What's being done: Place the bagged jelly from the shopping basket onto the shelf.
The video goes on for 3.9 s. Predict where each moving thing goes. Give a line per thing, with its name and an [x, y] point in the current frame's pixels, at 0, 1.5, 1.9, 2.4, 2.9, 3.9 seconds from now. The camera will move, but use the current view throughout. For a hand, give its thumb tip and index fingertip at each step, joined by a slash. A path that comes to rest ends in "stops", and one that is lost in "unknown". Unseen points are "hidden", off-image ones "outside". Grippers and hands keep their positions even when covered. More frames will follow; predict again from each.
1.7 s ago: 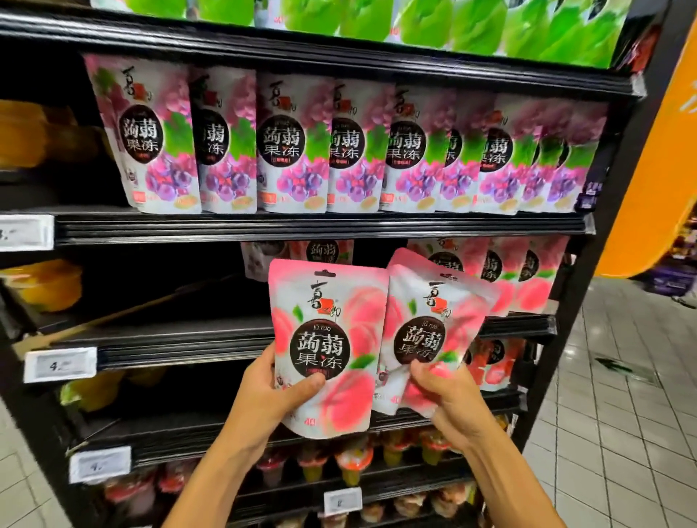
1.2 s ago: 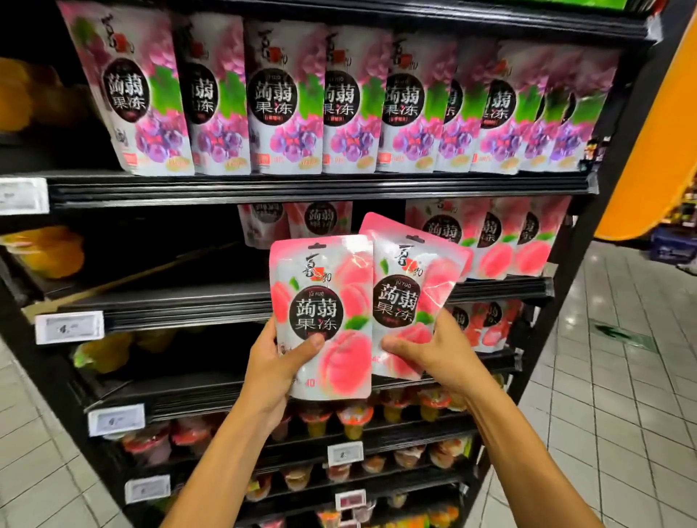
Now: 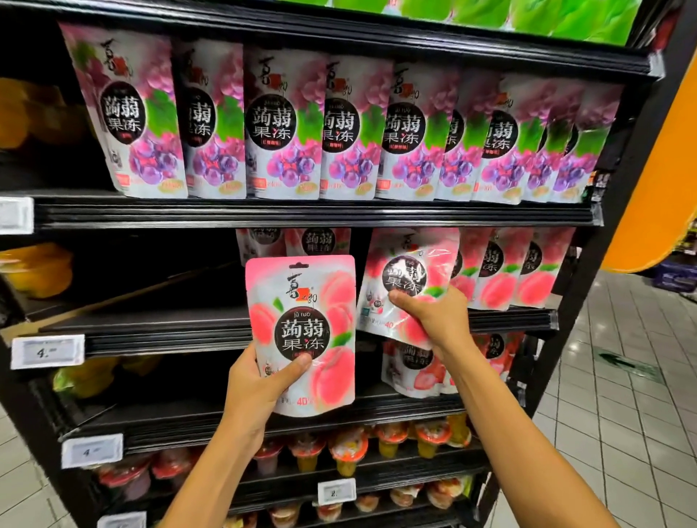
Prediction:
pink peach jelly pouch: [407, 283] [384, 268] [393, 267] [405, 265] stops
pink peach jelly pouch: [303, 334] [306, 349] [301, 344] [334, 331] [358, 276] [344, 269]
left hand: [309, 361]/[296, 338] [311, 378]/[292, 354] [307, 374]/[290, 351] [338, 353]/[322, 336] [346, 325]/[342, 291] [349, 347]/[343, 303]
right hand: [389, 297]/[417, 295] [403, 305]/[406, 297] [419, 303]/[421, 295] [367, 328]/[364, 319] [367, 282]/[373, 274] [370, 297]/[373, 291]

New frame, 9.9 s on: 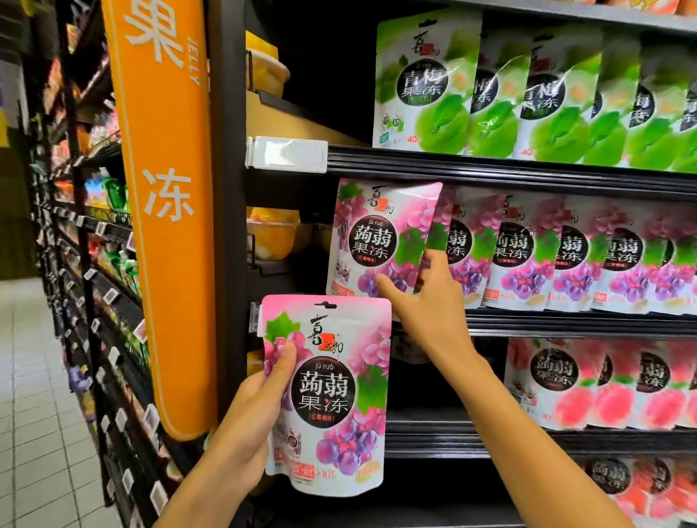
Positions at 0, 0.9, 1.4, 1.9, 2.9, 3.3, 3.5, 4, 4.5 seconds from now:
purple grape jelly pouch: [325, 392] [326, 390] [336, 310] [339, 234] [326, 240] stops
left hand: [297, 345]/[319, 351] [298, 345]/[320, 350] [312, 268]/[333, 291] [347, 314]/[338, 274] [348, 344]/[346, 304] [400, 507]/[411, 503] outside outside outside
right hand: [378, 277]/[406, 263] [395, 272]/[420, 263] [354, 349]/[358, 326] [345, 251]/[354, 251] [383, 302]/[382, 296] [448, 481]/[444, 493] outside outside outside

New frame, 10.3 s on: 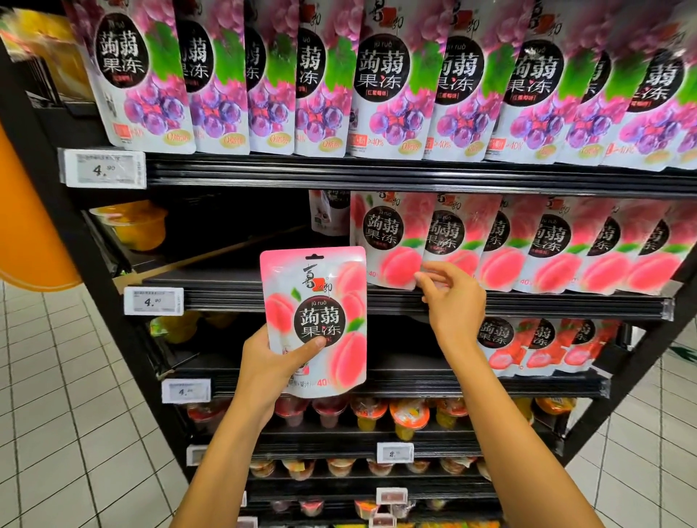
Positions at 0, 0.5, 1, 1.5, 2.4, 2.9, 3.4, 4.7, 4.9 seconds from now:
pink peach jelly pouch: [317, 321] [329, 284] [341, 237] [339, 238] [341, 248] stops
left hand: [323, 343]/[310, 325] [325, 298]/[318, 284] [340, 304]/[331, 268] [342, 320]/[328, 274] [351, 329]/[345, 294] [316, 517]/[324, 505] outside outside outside
right hand: [419, 271]/[422, 266] [355, 311]/[363, 281] [355, 254]/[367, 231] [364, 274]/[367, 263] [383, 285]/[385, 275] [388, 487]/[387, 503] outside outside outside

